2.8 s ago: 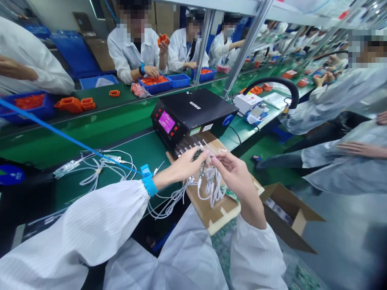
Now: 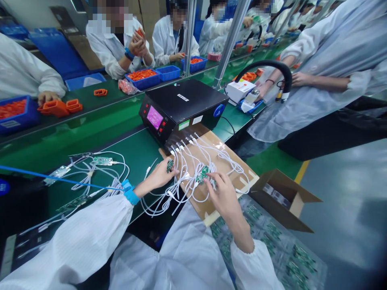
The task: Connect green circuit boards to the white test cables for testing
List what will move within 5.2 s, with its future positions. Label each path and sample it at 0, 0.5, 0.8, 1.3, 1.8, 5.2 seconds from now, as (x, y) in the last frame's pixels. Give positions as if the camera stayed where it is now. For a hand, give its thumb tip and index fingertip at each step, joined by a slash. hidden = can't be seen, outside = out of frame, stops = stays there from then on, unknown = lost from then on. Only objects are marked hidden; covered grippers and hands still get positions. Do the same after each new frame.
bunch of green circuit boards: (171, 165) (168, 158) (172, 160) (193, 162) (213, 165) (232, 161)
green circuit board: (203, 174) (204, 174) (204, 173) (208, 174) (223, 179) hidden
left hand: (179, 171)/(175, 167) (178, 164)/(173, 160) (180, 165)/(177, 164) (202, 163)/(200, 156) (227, 164)/(218, 168) (244, 152)/(236, 162)
right hand: (206, 179)/(205, 174) (208, 177)/(207, 170) (209, 176)/(210, 167) (219, 170)/(215, 174) unknown

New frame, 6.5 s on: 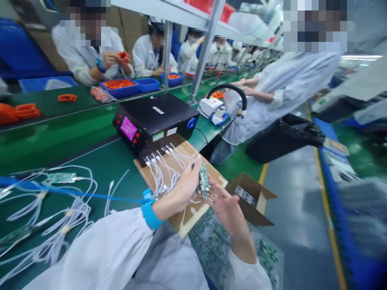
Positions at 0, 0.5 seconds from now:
bunch of green circuit boards: (203, 182) (206, 198)
left hand: (203, 158)/(206, 169) (218, 187)/(214, 183)
right hand: (225, 197)/(206, 182) (215, 204)/(203, 200)

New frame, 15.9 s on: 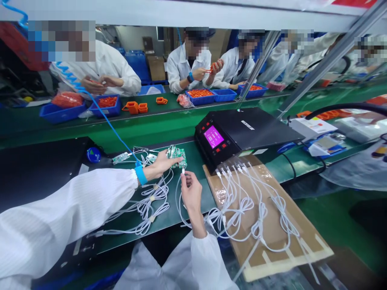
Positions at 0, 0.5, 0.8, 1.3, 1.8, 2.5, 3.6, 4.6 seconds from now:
white cable with wide plug: (180, 201) (180, 204) (180, 205) (172, 203) stops
white cable with slim plug: (177, 196) (177, 196) (177, 196) (182, 192) (187, 188) (190, 195) stops
left hand: (185, 159)/(179, 154) (185, 161)/(179, 154) (185, 161)/(179, 156) (183, 162)/(174, 149) (183, 166)/(176, 151) (187, 168)/(180, 153) (186, 163)/(181, 155) (187, 164)/(182, 153)
right hand: (183, 173)/(182, 173) (183, 173)/(181, 173) (183, 173)/(181, 173) (183, 171)/(185, 171) (192, 161)/(192, 159) stops

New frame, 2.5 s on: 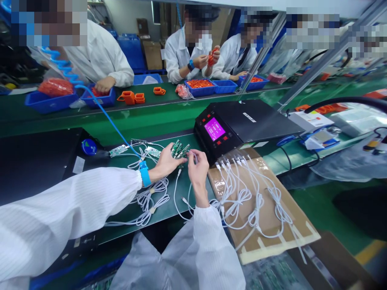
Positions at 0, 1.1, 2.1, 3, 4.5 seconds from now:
white cable with slim plug: (190, 187) (188, 185) (187, 187) (187, 176) (186, 182)
left hand: (187, 161)/(180, 146) (186, 156)/(181, 147) (187, 157)/(182, 145) (186, 153)/(178, 143) (189, 154)/(185, 153)
right hand: (191, 152)/(189, 151) (193, 151)/(190, 152) (191, 152)/(189, 152) (179, 170)/(189, 160) (190, 210)/(188, 208)

